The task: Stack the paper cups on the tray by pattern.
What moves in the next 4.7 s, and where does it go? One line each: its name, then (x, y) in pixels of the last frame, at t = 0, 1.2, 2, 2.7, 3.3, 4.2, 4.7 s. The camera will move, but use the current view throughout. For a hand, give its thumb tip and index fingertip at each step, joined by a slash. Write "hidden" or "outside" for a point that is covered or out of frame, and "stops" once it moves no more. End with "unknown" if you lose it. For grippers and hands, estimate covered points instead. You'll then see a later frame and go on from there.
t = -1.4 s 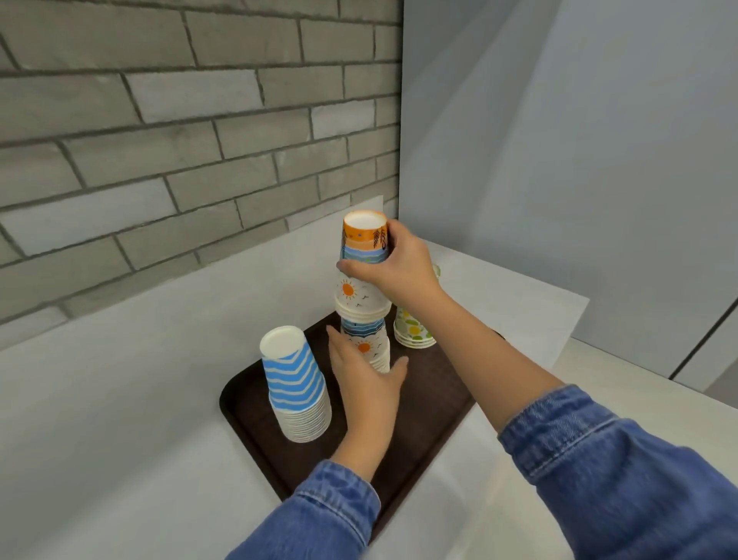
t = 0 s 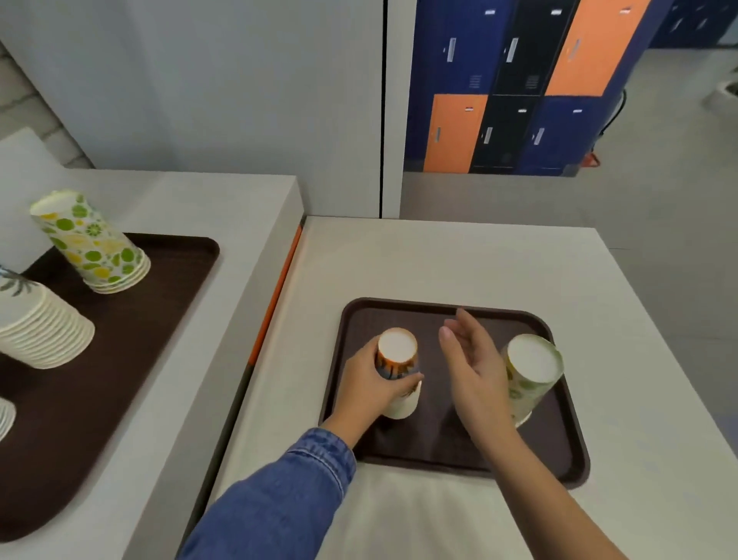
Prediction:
bunch of beach-pattern paper cups: (398, 367) (284, 290) outside outside hidden hidden hidden
bunch of beach-pattern paper cups: hidden (400, 377) (74, 166) outside outside hidden hidden
bunch of citrus-pattern paper cups: (528, 375) (528, 375) (528, 375) (528, 375) (528, 375) (475, 348) (512, 370)
left hand: (424, 379)/(402, 339) (305, 281)/(271, 265) outside outside outside (409, 350)/(404, 329) (432, 372)/(431, 354)
right hand: (444, 330)/(456, 306) (379, 385)/(401, 346) (30, 158)/(81, 124) outside outside (503, 399)/(547, 304) (491, 388)/(516, 334)

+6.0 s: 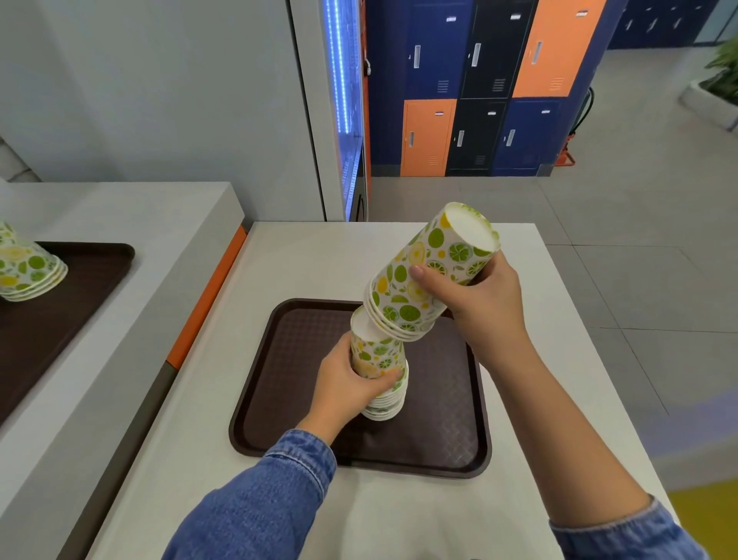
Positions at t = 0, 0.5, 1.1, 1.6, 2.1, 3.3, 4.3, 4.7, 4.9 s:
bunch of citrus-pattern paper cups: (430, 272) (427, 256) (423, 246) (423, 238) (430, 232) (42, 119) outside outside outside
bunch of citrus-pattern paper cups: (378, 352) (367, 341) (366, 339) (365, 335) (361, 322) outside outside hidden hidden
left hand: (402, 375)/(378, 340) (393, 361)/(366, 324) (391, 358)/(363, 320) (389, 355)/(361, 322) (385, 340)/(355, 311) outside (29, 236)/outside (56, 277)/outside (38, 275)/outside
right hand: (411, 274)/(442, 239) (414, 254)/(441, 221) (414, 242)/(432, 215) (418, 232)/(434, 207) (427, 222)/(439, 199) (17, 90)/(73, 94) outside outside outside/(49, 180)

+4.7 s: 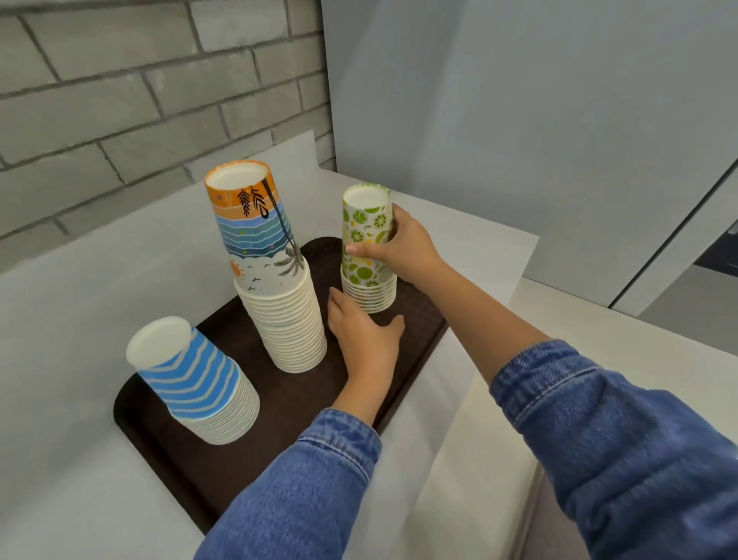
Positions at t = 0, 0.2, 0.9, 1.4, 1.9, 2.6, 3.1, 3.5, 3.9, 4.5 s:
bunch of citrus-pattern paper cups: (368, 237) (382, 246) (382, 246) (382, 246) (382, 246) (382, 246) (382, 246) hidden hidden hidden
bunch of citrus-pattern paper cups: hidden hidden outside outside outside (691, 352) (396, 159) (369, 230) (364, 225) hidden
bunch of citrus-pattern paper cups: hidden hidden hidden outside outside outside (648, 185) (483, 90) (390, 84) (349, 208)
left hand: (401, 314)/(328, 287) (408, 319)/(344, 287) outside outside outside (719, 325)/(613, 273) (426, 142)/(372, 125) (406, 211)/(351, 197) (357, 242)/(328, 189) (287, 210)/(227, 150)
right hand: (341, 250)/(376, 212) (394, 259)/(443, 216) outside outside outside outside (582, 173)/(595, 157) (450, 97)/(485, 80) (358, 104)/(401, 68) (327, 227)/(351, 191)

